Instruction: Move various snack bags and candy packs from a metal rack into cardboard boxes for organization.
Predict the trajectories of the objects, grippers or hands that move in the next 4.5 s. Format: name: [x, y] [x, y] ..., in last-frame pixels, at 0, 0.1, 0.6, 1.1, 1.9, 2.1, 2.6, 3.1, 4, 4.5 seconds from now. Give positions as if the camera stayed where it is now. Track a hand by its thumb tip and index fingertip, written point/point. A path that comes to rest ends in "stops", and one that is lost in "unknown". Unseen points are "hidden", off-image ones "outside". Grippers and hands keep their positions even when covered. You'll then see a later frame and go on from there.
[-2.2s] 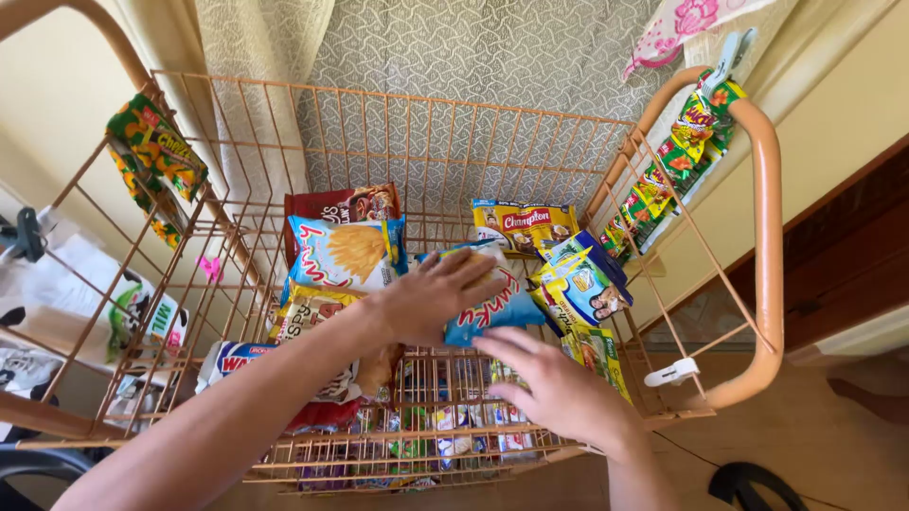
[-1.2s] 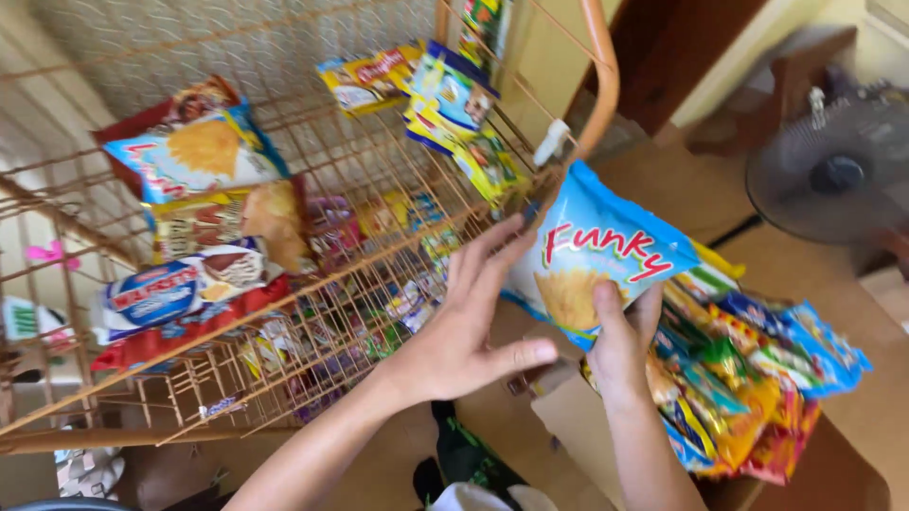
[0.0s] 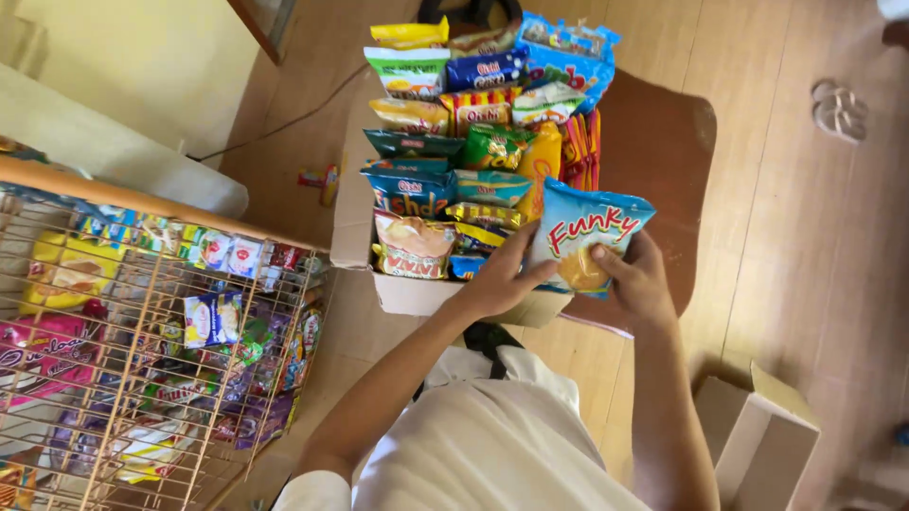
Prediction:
blue Funky snack bag: [587, 238] [601, 245] [559, 259] [567, 264] [557, 266] [552, 265] [563, 261] stops
left hand: [554, 268]/[542, 221] [559, 276]/[549, 226] [520, 271]/[524, 249] [544, 297]/[550, 246] [531, 267]/[533, 266] [533, 272]/[535, 261] [299, 331]/[298, 345] outside outside outside
right hand: [598, 249]/[603, 221] [605, 253]/[619, 225] [559, 275]/[571, 240] [571, 285]/[578, 252] [572, 273]/[572, 255] [571, 262]/[566, 240] [368, 305]/[349, 289] outside outside outside

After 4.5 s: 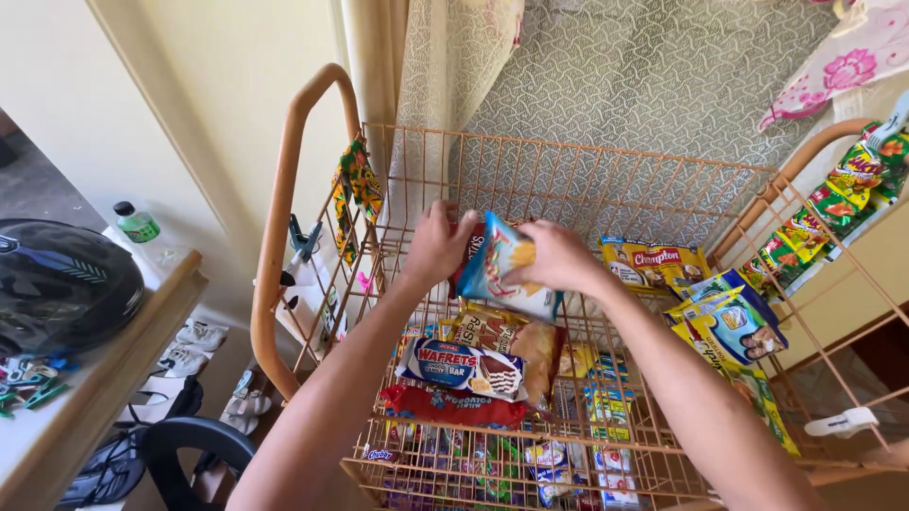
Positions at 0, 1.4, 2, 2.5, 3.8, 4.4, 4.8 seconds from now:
blue Funky snack bag: [508, 267] outside outside outside outside outside outside
dark red Marty's Cracklin' bag: [470, 248] [514, 260] stops
left hand: [473, 214]/[450, 206] outside outside outside outside outside outside
right hand: [500, 288]/[510, 237] outside outside outside outside outside outside

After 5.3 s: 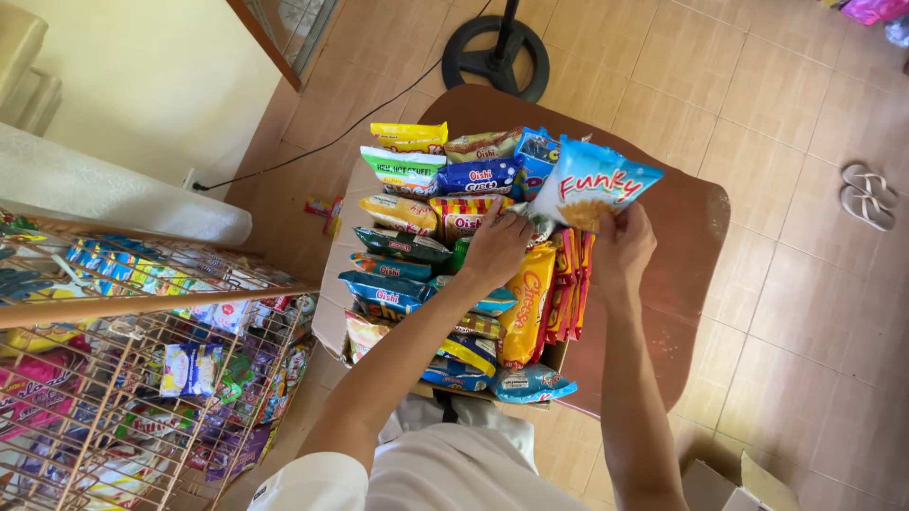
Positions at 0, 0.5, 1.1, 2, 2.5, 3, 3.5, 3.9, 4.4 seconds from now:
blue Funky snack bag: [594, 187] [579, 184] [570, 183] [573, 167] stops
left hand: [520, 242]/[527, 224] [548, 231]/[531, 183] [541, 218]/[521, 208] [443, 256]/[430, 233] outside/[18, 481] outside outside outside unknown
right hand: [607, 215]/[614, 213] [588, 212]/[593, 210] [581, 208]/[587, 202] [556, 225]/[572, 204] [152, 399]/[129, 392] outside outside outside outside

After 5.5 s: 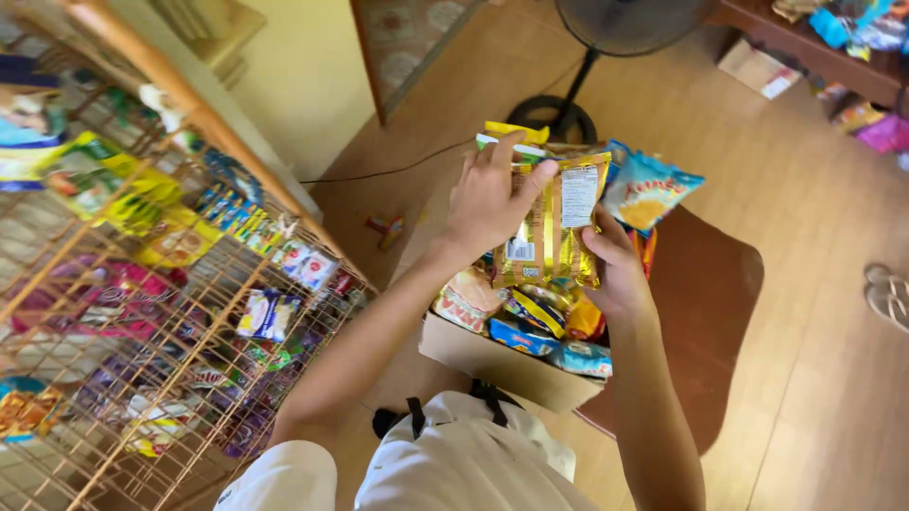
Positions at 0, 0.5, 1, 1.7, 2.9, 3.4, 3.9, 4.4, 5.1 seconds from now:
gold Crispy Patata bag: [551, 220] [643, 238] [683, 210] [660, 228] [667, 239] stops
gold Crispy Patata bag: [469, 298] [469, 298] [469, 298] [469, 298] [521, 288] [528, 279] [536, 257] [496, 297] [489, 304]
left hand: [552, 168]/[520, 134] [609, 210]/[596, 185] [669, 233]/[650, 193] [550, 240]/[553, 222] [472, 319]/[492, 300] [494, 317]/[486, 254] [519, 343]/[523, 311] [495, 328]/[490, 276] [503, 348]/[509, 293]
right hand: [588, 228]/[572, 196] [672, 255]/[659, 230] [673, 260]/[678, 231] [655, 248]/[686, 224] [563, 296]/[551, 278] [554, 294]/[559, 269] [537, 286]/[563, 256] [500, 317]/[514, 287] [514, 338]/[523, 310]

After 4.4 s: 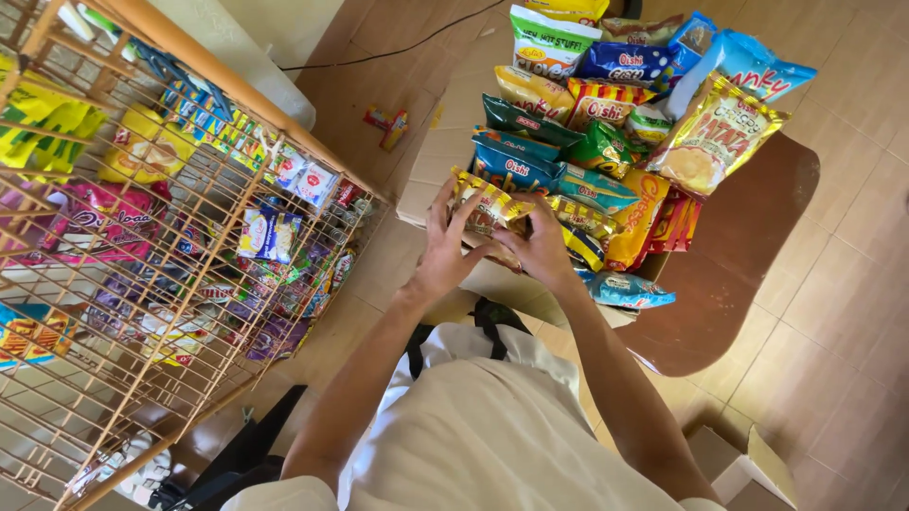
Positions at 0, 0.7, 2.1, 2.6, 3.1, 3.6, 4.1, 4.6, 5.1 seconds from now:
left hand: [492, 249]/[481, 193] [503, 268]/[506, 208] outside outside outside outside outside outside outside
right hand: [497, 236]/[511, 202] [514, 259]/[522, 228] outside outside outside outside outside outside outside

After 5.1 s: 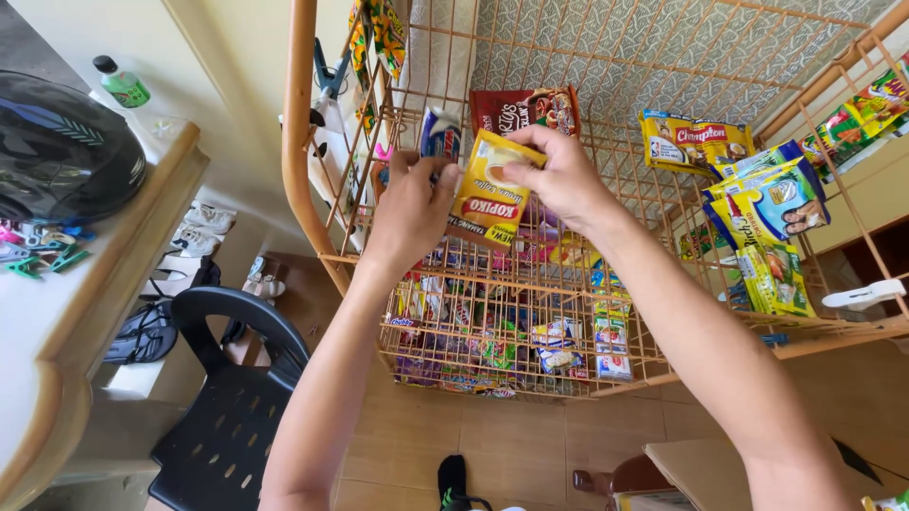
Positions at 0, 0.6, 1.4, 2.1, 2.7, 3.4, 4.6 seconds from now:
blue and white Wafrets pack: [440, 142] [447, 132] [458, 109] [865, 349] outside outside outside
yellow Kopiko sachet: [494, 189] [466, 176] [473, 161] [757, 380] outside outside outside
dark red Marty's Cracklin' bag: [525, 114] [525, 111] [557, 139] [826, 486] outside outside outside
left hand: [445, 168]/[446, 160] [469, 167]/[439, 177] [480, 155]/[458, 153] [808, 405]/[804, 373] outside outside outside
right hand: [502, 171]/[500, 146] [558, 89]/[588, 75] [591, 158]/[607, 98] outside outside outside outside

